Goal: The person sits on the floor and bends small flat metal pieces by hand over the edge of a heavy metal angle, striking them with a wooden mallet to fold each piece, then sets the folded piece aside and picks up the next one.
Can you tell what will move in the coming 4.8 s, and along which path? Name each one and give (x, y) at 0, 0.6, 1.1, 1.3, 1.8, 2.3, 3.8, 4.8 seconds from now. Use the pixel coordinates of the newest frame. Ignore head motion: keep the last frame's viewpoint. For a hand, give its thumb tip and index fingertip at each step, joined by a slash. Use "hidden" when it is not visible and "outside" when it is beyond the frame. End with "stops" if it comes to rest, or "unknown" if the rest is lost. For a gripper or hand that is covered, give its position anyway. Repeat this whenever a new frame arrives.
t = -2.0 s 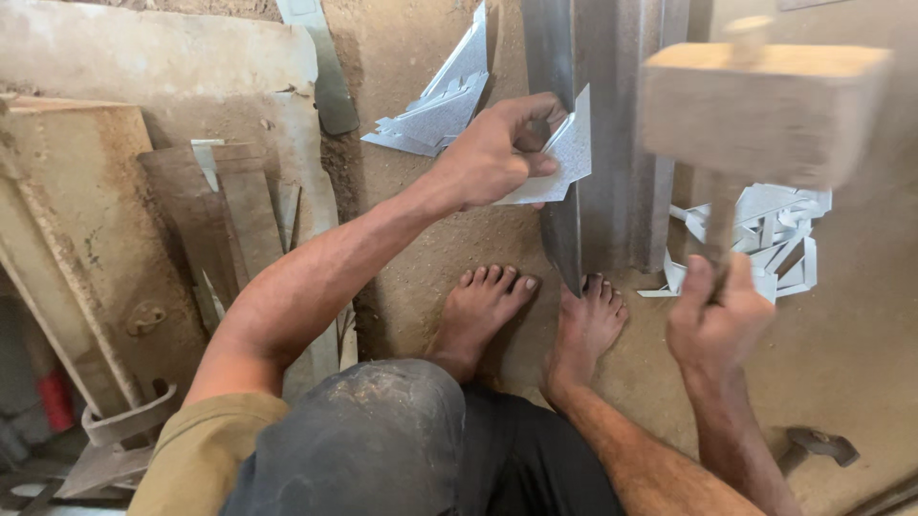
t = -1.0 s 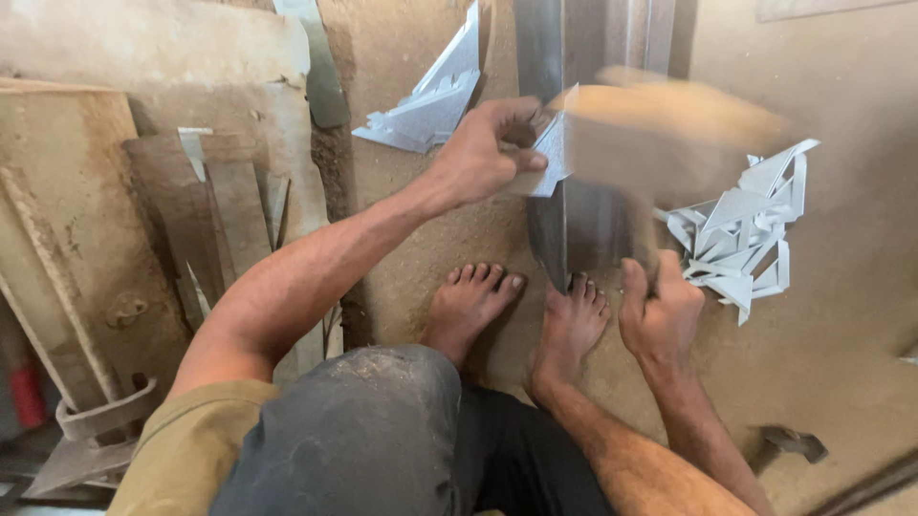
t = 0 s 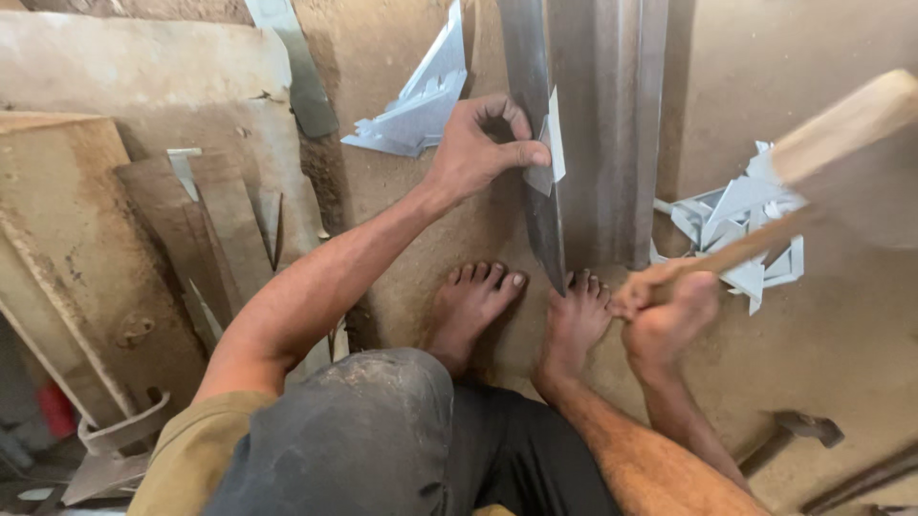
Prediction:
wooden mallet: (832, 186) (778, 171) (767, 170) (777, 154) (763, 139) (706, 150) (702, 188) (729, 184)
triangular sheet metal piece: (548, 146) (723, 113) (674, 150) (636, 110) (615, 105) (611, 108) (540, 140) (540, 140)
left hand: (545, 155)/(520, 146) (675, 73)/(669, 64) (624, 120)/(618, 119) (626, 95)/(630, 64) (603, 80)/(600, 60) (602, 84)/(594, 63) (528, 143)/(521, 130) (525, 137)/(514, 133)
right hand: (661, 263)/(637, 273) (705, 279)/(700, 271) (696, 275)/(694, 267) (708, 262)/(706, 257) (699, 274)/(731, 234) (680, 277)/(721, 247) (666, 254)/(705, 228) (671, 277)/(682, 280)

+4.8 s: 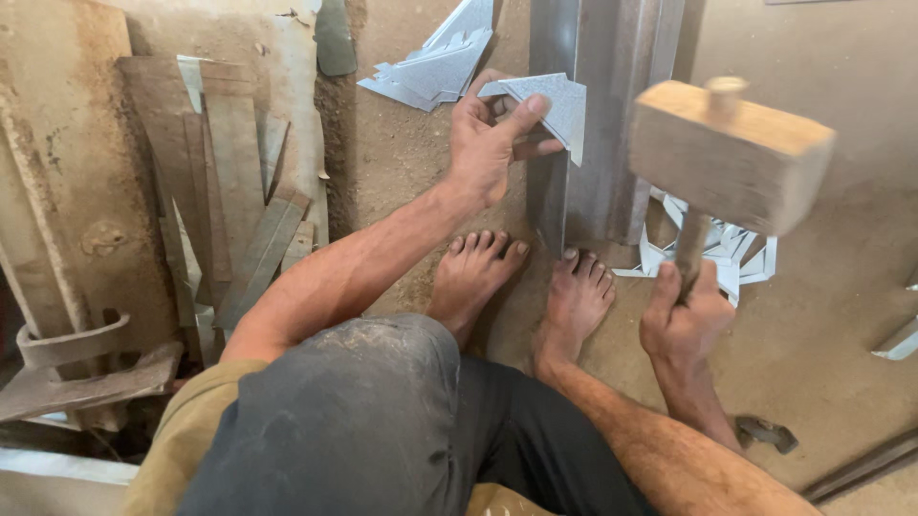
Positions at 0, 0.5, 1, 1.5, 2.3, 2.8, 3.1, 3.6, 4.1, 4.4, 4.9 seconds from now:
wooden mallet: (720, 175) (880, 372) (660, 154) (855, 166) (664, 153) (763, 155) (803, 131) (726, 154) (744, 168) (818, 223) (674, 168)
triangular sheet metal piece: (554, 107) (554, 107) (549, 106) (556, 107) (563, 107) (575, 84) (663, 93) (644, 114) (640, 115) (727, 206) hidden
triangular sheet metal piece: (429, 75) (429, 75) (429, 75) (429, 75) (429, 75) (429, 75) (429, 75) (429, 75) (429, 75) (429, 75) (476, 89)
left hand: (540, 102)/(530, 98) (539, 103)/(529, 97) (540, 104)/(529, 100) (545, 103)/(535, 93) (559, 118)/(532, 77) (579, 113)/(565, 80) (618, 129)/(643, 99) (588, 159)/(600, 138) (583, 160)/(593, 142) (651, 218)/(692, 182) (464, 104)/(469, 86)
right hand: (659, 260)/(667, 267) (786, 355)/(749, 301) (636, 251)/(643, 266) (721, 264)/(682, 266) (636, 260)/(621, 268) (679, 249)/(653, 252) (725, 240)/(719, 228) (679, 256)/(691, 230) (696, 255)/(709, 229) (735, 306)/(735, 287) (648, 278)/(644, 252)

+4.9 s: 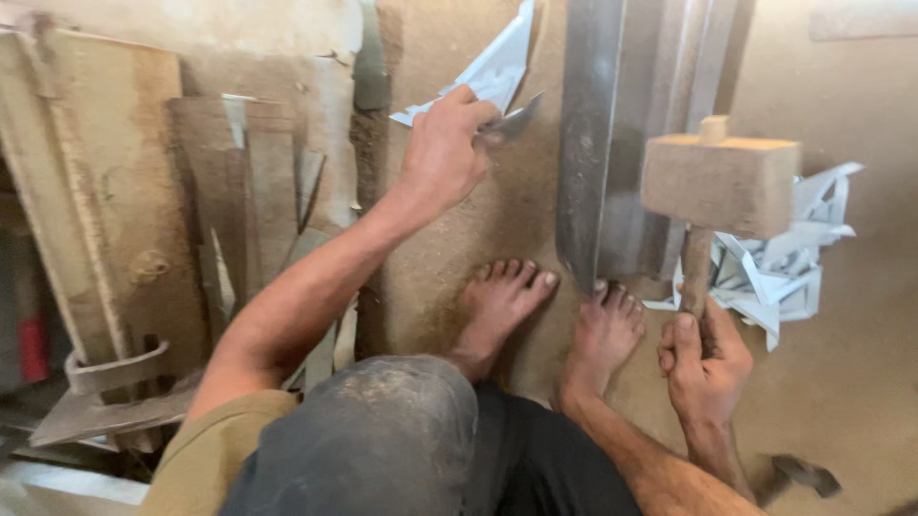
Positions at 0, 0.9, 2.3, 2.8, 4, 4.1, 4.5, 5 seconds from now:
wooden mallet: (713, 204) (804, 217) outside outside (856, 181) (904, 209) (752, 183) (734, 212)
triangular sheet metal piece: (509, 123) (593, 174) (595, 165) (594, 164) (658, 131) (659, 131) (655, 130) (630, 129)
left hand: (497, 136)/(502, 120) (574, 179)/(600, 140) (578, 175)/(579, 156) (590, 169)/(567, 154) (653, 106)/(637, 97) (655, 106)/(641, 98) (656, 111)/(643, 95) (665, 171)/(686, 162)
right hand: (684, 316)/(680, 288) (705, 296)/(698, 304) (786, 373)/(736, 339) (713, 336)/(684, 329) (754, 300)/(749, 275) (759, 311)/(753, 288) (709, 304)/(705, 293) (716, 310)/(777, 289)

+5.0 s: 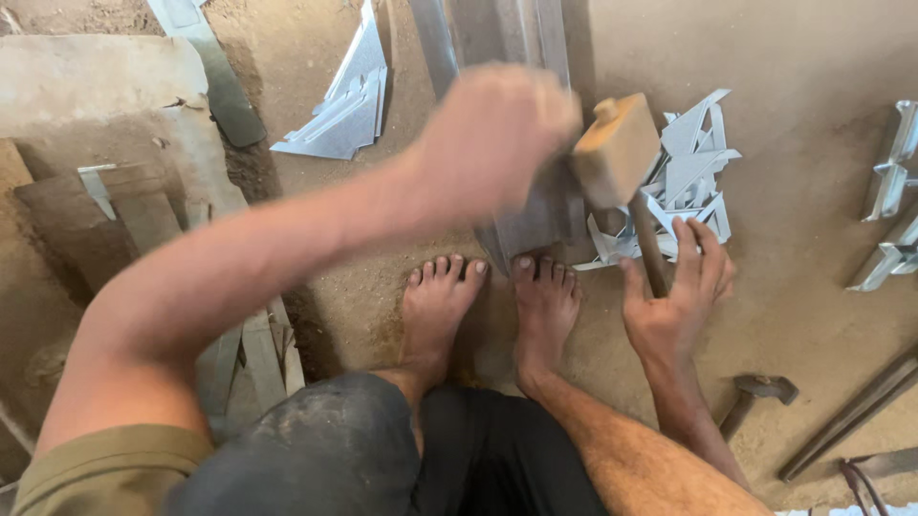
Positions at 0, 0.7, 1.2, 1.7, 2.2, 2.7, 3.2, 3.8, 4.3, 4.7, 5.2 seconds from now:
wooden mallet: (621, 165) (632, 173) (605, 147) (646, 149) (835, 331) (577, 135) (712, 86) (596, 115) (773, 112) (696, 113) (646, 129)
triangular sheet metal piece: (512, 105) (466, 113) (467, 118) (467, 120) (467, 117) (464, 116) (470, 113) (473, 120) (475, 123) (572, 97) (559, 118)
left hand: (535, 144)/(549, 131) (442, 113)/(444, 107) (444, 115)/(439, 118) (446, 114)/(440, 124) (447, 111)/(441, 120) (453, 114)/(446, 123) (451, 109)/(443, 109) (477, 130)/(433, 100) (474, 128)/(435, 100) (529, 105)/(539, 70) (527, 172)/(529, 153)
right hand: (630, 263)/(674, 230) (632, 255)/(655, 229) (605, 258)/(603, 259) (612, 250)/(614, 263) (699, 313)/(683, 280) (610, 241)/(611, 254) (634, 224)/(614, 247) (630, 240)/(605, 256) (656, 233)/(601, 252) (636, 224)/(619, 226) (631, 246)/(628, 223)

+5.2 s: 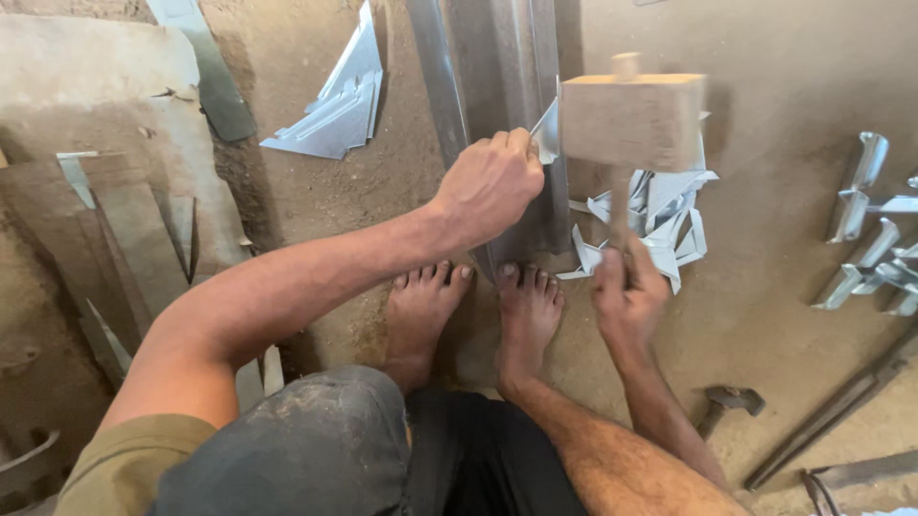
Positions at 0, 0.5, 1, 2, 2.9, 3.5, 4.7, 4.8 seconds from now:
wooden mallet: (628, 143) (607, 148) (660, 165) (585, 167) (686, 199) (752, 331) (572, 151) (648, 109)
triangular sheet metal piece: (327, 126) (327, 126) (327, 126) (388, 135) (462, 164) (462, 165) (462, 155) (460, 154)
left hand: (514, 179)/(517, 161) (514, 178)/(521, 150) (516, 172)/(517, 154) (385, 151)/(381, 131) (453, 171)/(459, 139) (454, 170)/(458, 137) (461, 169)/(447, 155) (460, 168)/(444, 153)
right hand: (611, 255)/(610, 232) (617, 254)/(625, 231) (626, 254)/(635, 231) (584, 275)/(582, 254) (595, 285)/(604, 290) (705, 339)/(669, 310) (612, 239)/(576, 263) (619, 231)/(583, 262)

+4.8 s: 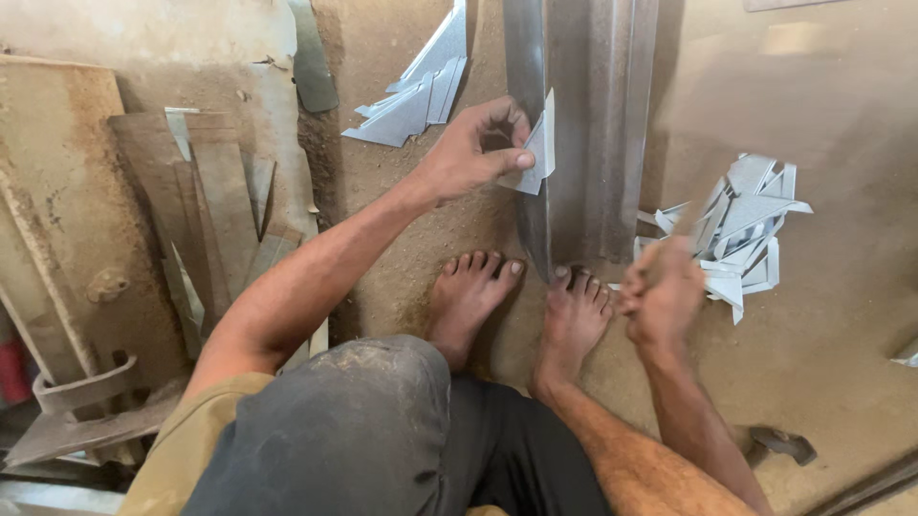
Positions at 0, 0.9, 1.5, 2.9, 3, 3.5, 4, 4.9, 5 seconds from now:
wooden mallet: (746, 122) (785, 189) (875, 158) (683, 187) (688, 186) (740, 191) (689, 188) (665, 162) (851, 113)
triangular sheet metal piece: (536, 148) (645, 138) (622, 108) (561, 190) (541, 125) stops
left hand: (532, 162)/(518, 146) (598, 142)/(602, 127) (626, 88)/(606, 82) (559, 188)/(559, 174) (537, 122)/(532, 116) (518, 105)/(522, 108) (519, 105)/(523, 107) (529, 110)/(531, 109) (527, 105)/(531, 109)
right hand: (692, 247)/(645, 274) (694, 287)/(692, 279) (716, 276)/(733, 244) (647, 256)/(697, 230) (669, 260)/(713, 235) (661, 297)/(652, 295) (646, 272)/(658, 285) (653, 279)/(644, 284) (701, 268)/(670, 276)

